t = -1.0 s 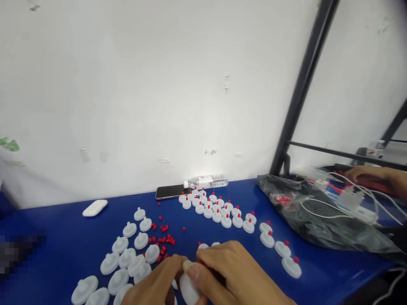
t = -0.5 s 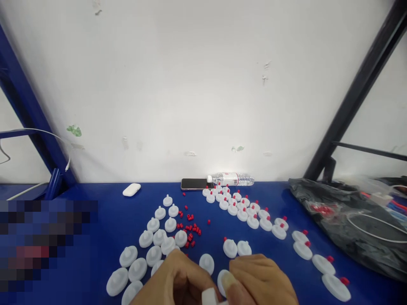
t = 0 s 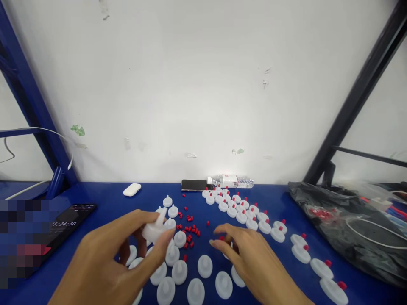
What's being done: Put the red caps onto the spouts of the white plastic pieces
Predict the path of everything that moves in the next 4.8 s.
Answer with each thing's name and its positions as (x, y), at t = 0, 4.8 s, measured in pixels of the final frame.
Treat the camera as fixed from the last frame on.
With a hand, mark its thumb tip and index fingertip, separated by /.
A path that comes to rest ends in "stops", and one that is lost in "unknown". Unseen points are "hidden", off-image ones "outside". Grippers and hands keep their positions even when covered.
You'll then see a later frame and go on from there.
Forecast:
white plastic piece with spout: (156, 230) (193, 248)
left hand: (174, 230)/(164, 218) (201, 253)/(200, 226)
right hand: (218, 235)/(218, 238) (218, 246)/(210, 238)

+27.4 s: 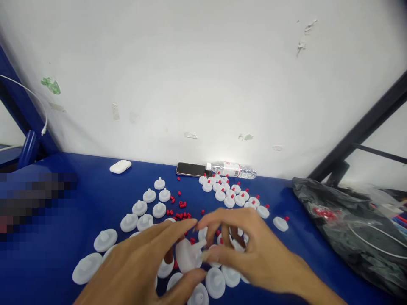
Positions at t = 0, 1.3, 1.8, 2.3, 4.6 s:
white plastic piece with spout: hidden (203, 237) (200, 263) hidden (164, 245)
right hand: (199, 250)/(198, 236) (209, 214)/(215, 226) (217, 230)/(220, 256) (211, 204)/(210, 207) (168, 214)/(203, 256)

